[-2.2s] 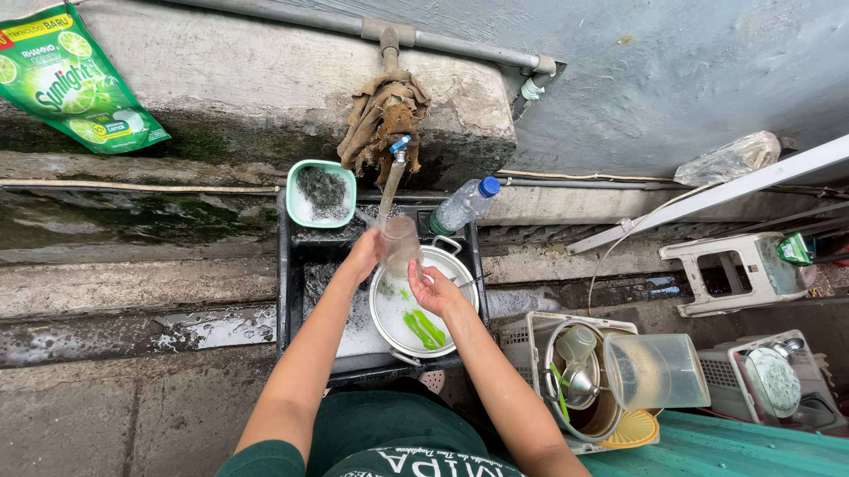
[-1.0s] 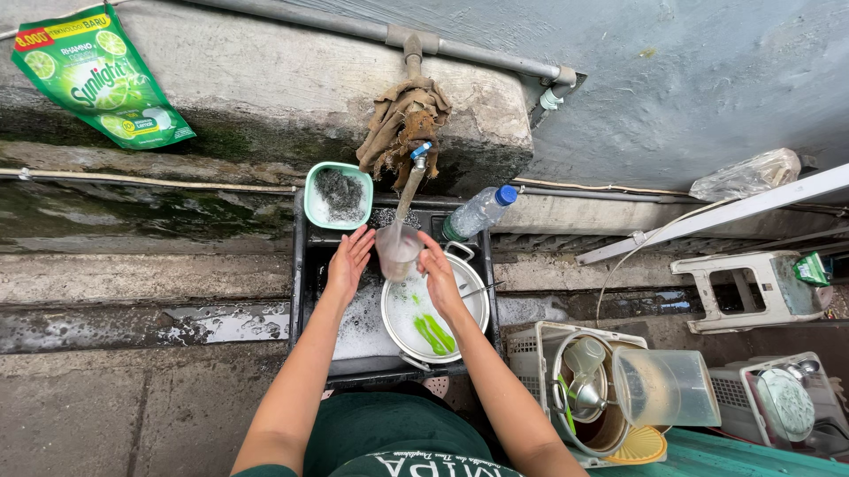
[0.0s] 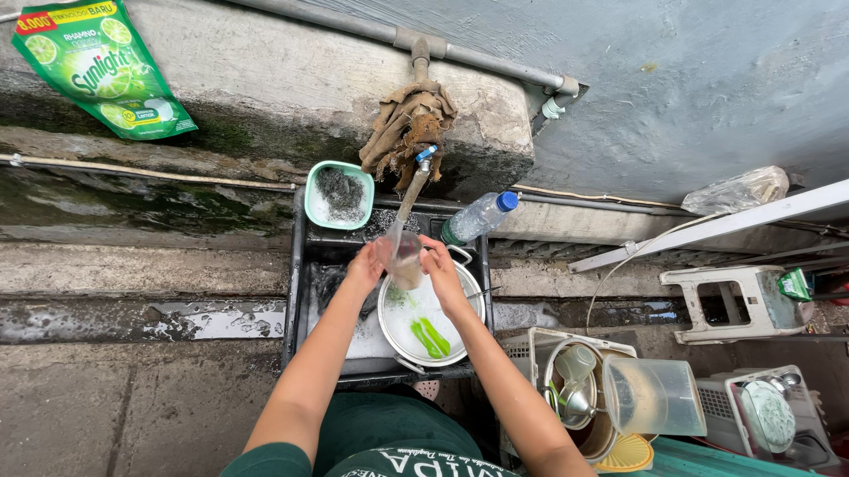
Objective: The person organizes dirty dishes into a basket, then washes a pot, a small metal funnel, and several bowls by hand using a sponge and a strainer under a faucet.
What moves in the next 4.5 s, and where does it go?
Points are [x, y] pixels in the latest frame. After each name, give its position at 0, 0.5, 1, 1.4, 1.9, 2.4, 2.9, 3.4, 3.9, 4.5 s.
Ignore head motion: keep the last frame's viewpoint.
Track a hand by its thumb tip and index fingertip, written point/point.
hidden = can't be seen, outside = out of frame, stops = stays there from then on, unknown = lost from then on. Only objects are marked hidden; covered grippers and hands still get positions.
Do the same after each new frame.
clear plastic cup: [403, 260] [393, 255] [388, 261] [378, 265] [392, 246] [387, 256] [392, 277] [483, 313] [580, 388] [584, 412]
left hand: [372, 235]/[388, 232] [338, 259]/[350, 252] [344, 259]/[362, 253] [356, 256]/[378, 256] [357, 260]/[376, 257] [357, 260]/[372, 255] [390, 252]/[396, 253] [457, 278]/[456, 295] [554, 365]/[544, 353] [503, 285]/[506, 281]
right hand: [420, 256]/[420, 240] [422, 253]/[415, 240] [426, 254]/[417, 241] [407, 270]/[409, 272] [426, 245]/[422, 229] [421, 255]/[414, 239] [419, 290]/[405, 292] [504, 323]/[483, 323] [589, 396]/[580, 398] [565, 408]/[585, 416]

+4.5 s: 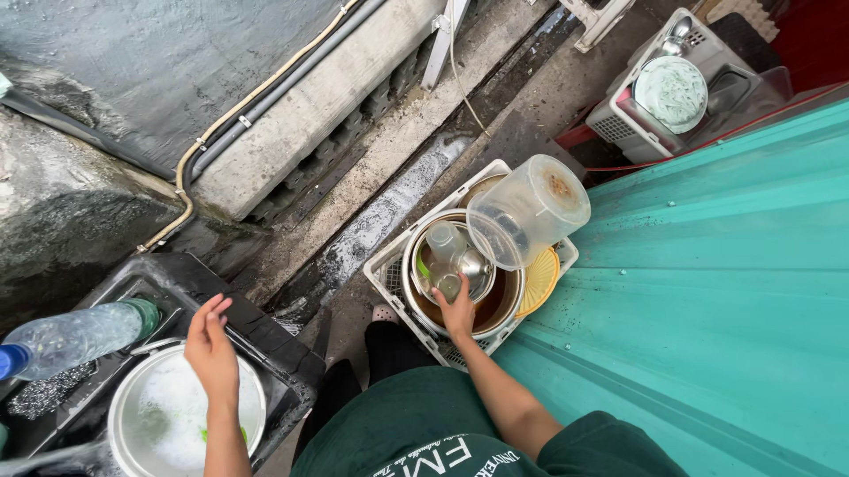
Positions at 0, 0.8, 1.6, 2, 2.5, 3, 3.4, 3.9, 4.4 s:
clear plastic cup: [448, 284] [417, 272] stops
metal ladle: [187, 375] [187, 375] [233, 358] [185, 375] [149, 391] [116, 388] [121, 388] [65, 425] [88, 407]
left hand: [211, 311]/[218, 295] [101, 422]/[105, 400] [206, 378]/[217, 366] [132, 377]/[151, 355] [118, 361]/[130, 346] [97, 380]/[126, 353] [103, 366]/[123, 348] [44, 439]/[51, 420] [72, 409]/[94, 389]
right hand: [435, 288]/[463, 271] [406, 284]/[433, 256] [256, 346]/[255, 342] [213, 380]/[214, 373] [138, 407]/[136, 413] [129, 429]/[113, 407] [126, 426]/[86, 416] [78, 426]/[69, 414] [91, 408]/[108, 403]

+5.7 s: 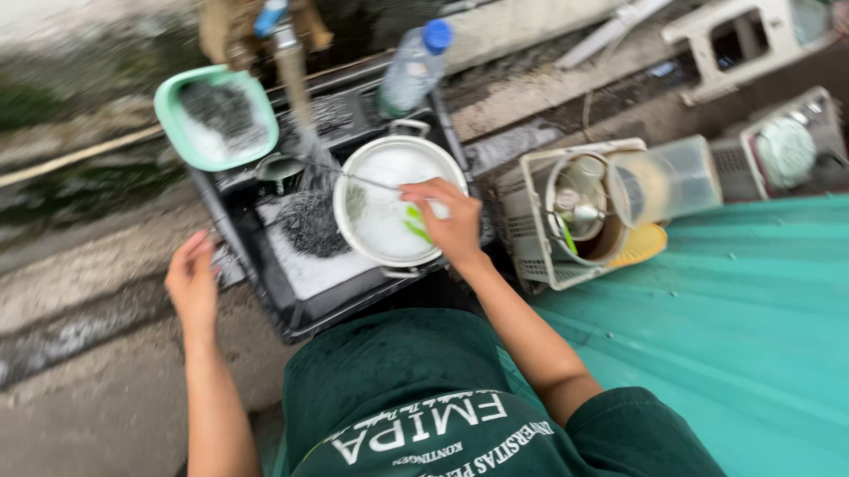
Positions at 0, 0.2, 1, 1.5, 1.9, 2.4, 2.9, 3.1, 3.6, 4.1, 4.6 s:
metal ladle: [332, 171] [566, 141] [620, 221] [604, 211] [596, 208] [596, 208] [596, 208] [596, 208] hidden hidden hidden
green plastic citrus squeezer: [418, 223] [418, 223] [418, 223] [418, 223] [418, 223] [418, 223] [416, 177] [383, 174] [370, 159] [373, 138] [352, 144]
left hand: [206, 247]/[201, 235] [199, 279]/[202, 273] [358, 311]/[358, 320] [358, 298]/[363, 309] [379, 327]/[382, 352] [318, 355]/[340, 377] [297, 223]/[321, 225] [328, 156]/[343, 155] [329, 139]/[342, 139] [337, 110]/[342, 130] [309, 125]/[324, 124]
right hand: [413, 194]/[405, 190] [623, 205]/[618, 199] [636, 223]/[643, 225] [617, 207]/[623, 210] [597, 230]/[602, 223] [381, 232]/[380, 188] [420, 187]/[413, 186] [390, 188]/[387, 191] [384, 161]/[380, 162] [393, 136]/[382, 133] [365, 137]/[355, 122]

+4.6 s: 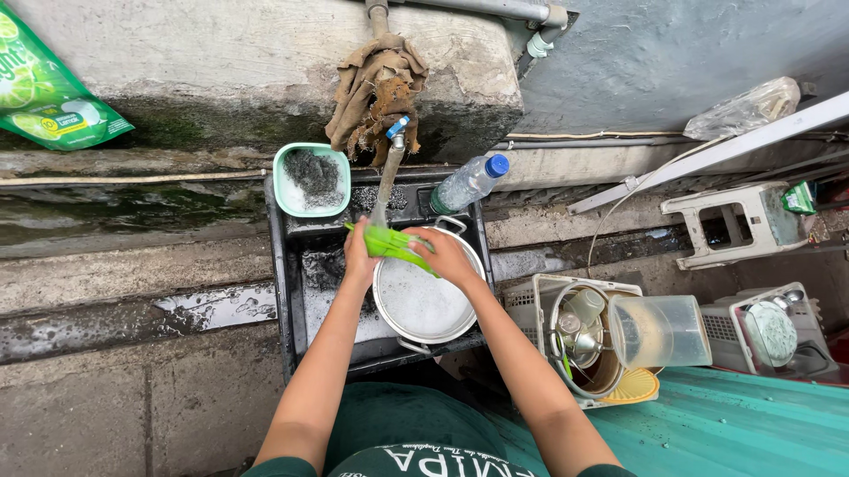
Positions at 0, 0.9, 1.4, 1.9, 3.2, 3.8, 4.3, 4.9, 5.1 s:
green plastic citrus squeezer: [394, 245] [336, 253] [354, 235] [385, 229] [389, 225] [383, 222] [400, 234] [377, 239] [390, 254]
left hand: [360, 220]/[370, 222] [313, 247]/[312, 247] [319, 228]/[321, 224] [349, 216]/[357, 211] [342, 217]/[367, 210] [338, 212]/[360, 204] [350, 204]/[377, 208] [342, 221]/[342, 220] [343, 244]/[344, 254]
right hand: [409, 243]/[404, 229] [342, 220]/[355, 237] [394, 211]/[384, 223] [416, 231]/[409, 225] [412, 192]/[414, 175] [423, 208]/[422, 192] [420, 262]/[427, 228] [407, 251]/[400, 237] [424, 248]/[420, 239]

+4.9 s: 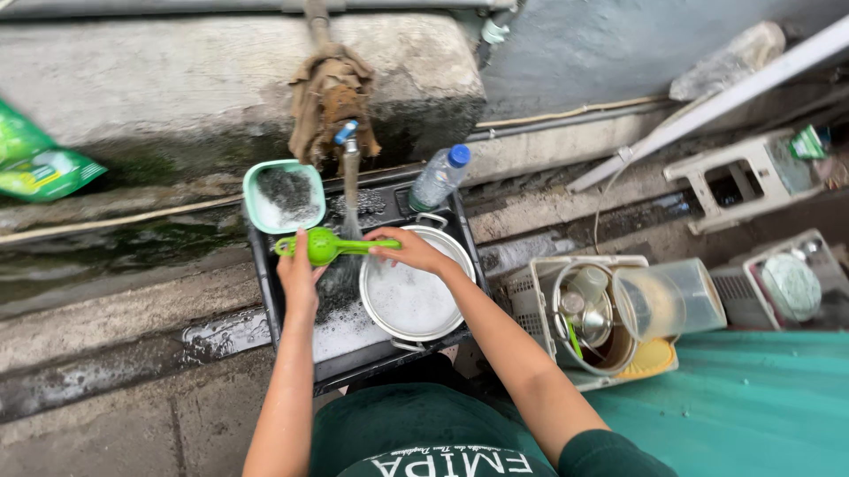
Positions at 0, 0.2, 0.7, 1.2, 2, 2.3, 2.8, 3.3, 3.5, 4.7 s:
green plastic citrus squeezer: [337, 246] [351, 259] [608, 275] [593, 287] [565, 278] stops
two-handled metal pot: [417, 284] [417, 284] [417, 284] [417, 284] [397, 291] [399, 284] [398, 284] [389, 284] [396, 283] [420, 267]
left hand: [298, 235]/[302, 234] [303, 259]/[309, 267] [386, 262]/[391, 263] [366, 301]/[368, 304] [350, 297]/[327, 275] [351, 290]/[338, 274] [350, 283]/[343, 269] [348, 291]/[341, 269] [358, 290]/[355, 281] [391, 273]/[395, 273]
right hand: [372, 251]/[364, 239] [386, 245]/[381, 237] [625, 296]/[626, 297] [597, 291]/[605, 292] [458, 294]/[466, 285] [442, 294]/[456, 275] [440, 298]/[446, 285] [429, 288]/[434, 273] [428, 288]/[433, 272] [385, 281]/[394, 263]

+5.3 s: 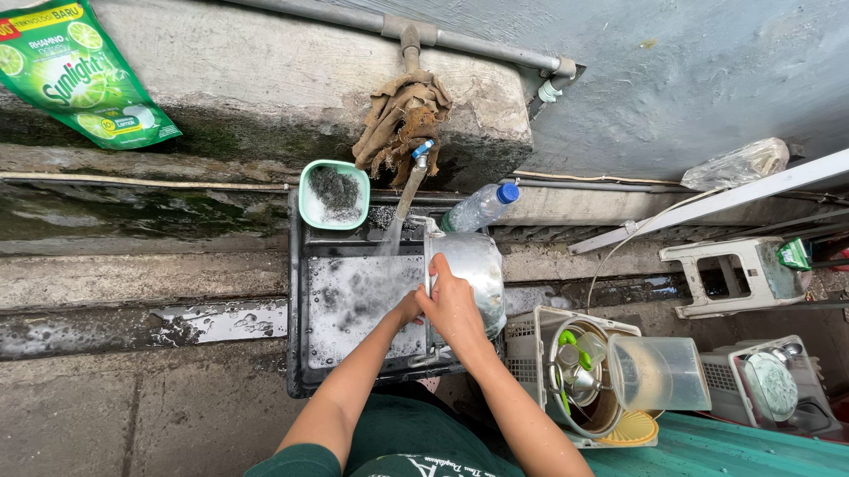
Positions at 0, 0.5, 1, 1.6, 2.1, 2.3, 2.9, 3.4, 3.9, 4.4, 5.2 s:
two-handled metal pot: [463, 289] [426, 280] [415, 286] [412, 301] [391, 296] [386, 293] [389, 306] stops
metal spoon: hidden [409, 300] [409, 300] [383, 294] [384, 270] [380, 244] [372, 275] [393, 260] [402, 246] [415, 252] [634, 417]
left hand: [437, 290]/[438, 301] [373, 271]/[376, 264] [361, 289]/[357, 264] [366, 317]/[353, 284] [353, 322]/[332, 293] [350, 322]/[328, 297] [350, 327]/[325, 306] [395, 247]/[395, 239] [392, 259]/[395, 258] [393, 264]/[395, 259] [335, 272]/[337, 262]
right hand: [420, 287]/[431, 273] [480, 276]/[491, 271] [471, 284]/[474, 278] [380, 316]/[389, 308] [401, 280]/[393, 269] [392, 233]/[386, 226] [384, 237]/[381, 233] [394, 235]/[384, 224] [404, 236]/[386, 227] [428, 259]/[410, 245] [626, 433]/[625, 427]

